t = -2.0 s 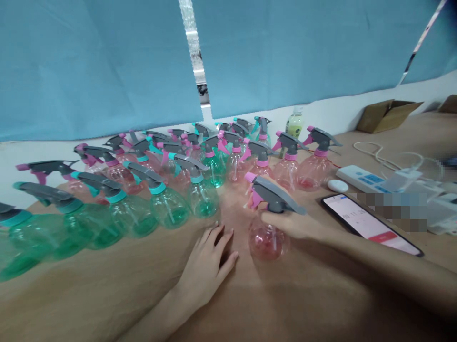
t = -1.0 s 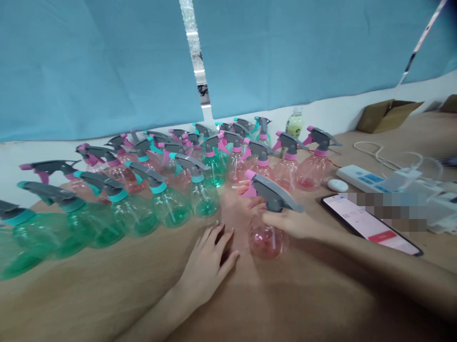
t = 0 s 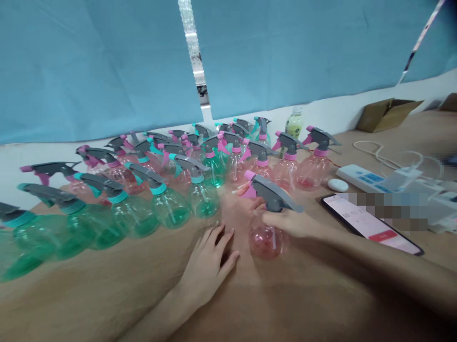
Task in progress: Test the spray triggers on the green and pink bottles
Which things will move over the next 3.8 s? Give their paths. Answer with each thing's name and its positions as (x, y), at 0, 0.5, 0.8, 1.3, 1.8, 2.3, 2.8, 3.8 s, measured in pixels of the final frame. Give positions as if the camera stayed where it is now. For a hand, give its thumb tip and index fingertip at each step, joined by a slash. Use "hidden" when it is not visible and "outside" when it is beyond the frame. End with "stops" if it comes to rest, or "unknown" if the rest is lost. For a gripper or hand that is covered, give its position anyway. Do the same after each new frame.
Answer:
right hand: (260, 214)/(250, 204) (261, 215)/(251, 204) (260, 214)/(244, 197) (265, 215)/(254, 203) (266, 213)/(251, 201) (264, 215)/(253, 202) (263, 214)/(254, 202) (263, 214)/(249, 198)

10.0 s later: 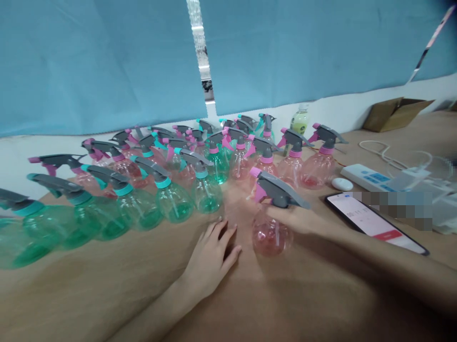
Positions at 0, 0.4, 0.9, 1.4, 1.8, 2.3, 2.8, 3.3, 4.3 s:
pink spray bottle: (274, 219) (273, 220) (272, 223) (242, 190) (236, 180) stops
pink spray bottle: (265, 163) (265, 163) (265, 163) (265, 163) (265, 163) (265, 163) (265, 169) (279, 183) (315, 233)
left hand: (239, 247)/(237, 229) (239, 247)/(237, 229) (238, 246)/(236, 228) (238, 246)/(236, 228) (238, 246)/(236, 228) (238, 243)/(237, 227) (254, 234)/(258, 224) (257, 228)/(254, 211) (270, 263)/(266, 223)

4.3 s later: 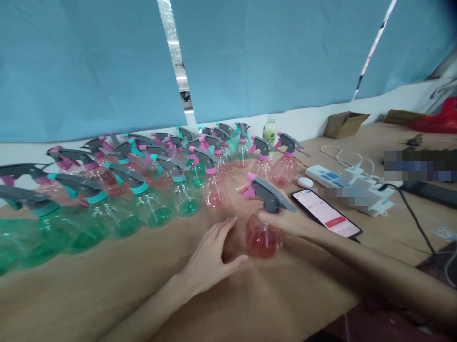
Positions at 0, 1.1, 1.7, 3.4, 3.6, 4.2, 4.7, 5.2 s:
pink spray bottle: (266, 222) (234, 208) (228, 203) (233, 205) stops
left hand: (243, 257)/(239, 222) (231, 252)/(229, 228) stops
right hand: (262, 213)/(248, 193) (243, 204)/(231, 187) (240, 200)/(235, 193) (241, 202)/(226, 176) (240, 202)/(226, 180) (242, 202)/(232, 196) (240, 204)/(230, 199) (240, 204)/(230, 192)

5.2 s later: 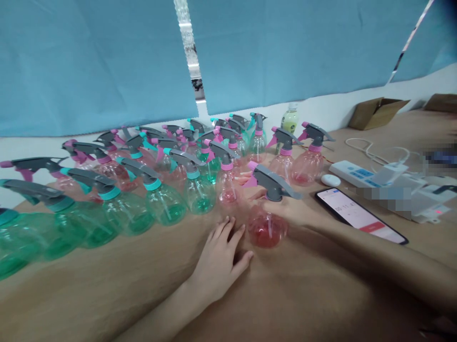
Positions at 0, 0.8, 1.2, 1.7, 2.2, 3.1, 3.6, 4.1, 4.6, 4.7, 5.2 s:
right hand: (261, 203)/(250, 189) (260, 204)/(251, 199) (263, 201)/(260, 196) (261, 203)/(249, 196) unknown

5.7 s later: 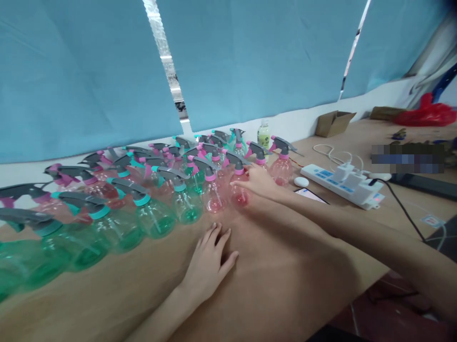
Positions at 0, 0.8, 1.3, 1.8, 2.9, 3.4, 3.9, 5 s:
pink spray bottle: (258, 161) (258, 161) (261, 170) (274, 190) (228, 252) (225, 238) (223, 227) (227, 227)
left hand: (235, 253)/(230, 232) (235, 248)/(231, 225) (254, 237)/(255, 218) (265, 228)/(252, 201) (232, 279)/(223, 237) (218, 260)/(212, 236) (218, 261)/(214, 237) unknown
right hand: (232, 183)/(240, 173) (258, 169)/(261, 170) (255, 172)/(263, 162) (268, 200)/(271, 185) (225, 238)/(218, 223) unknown

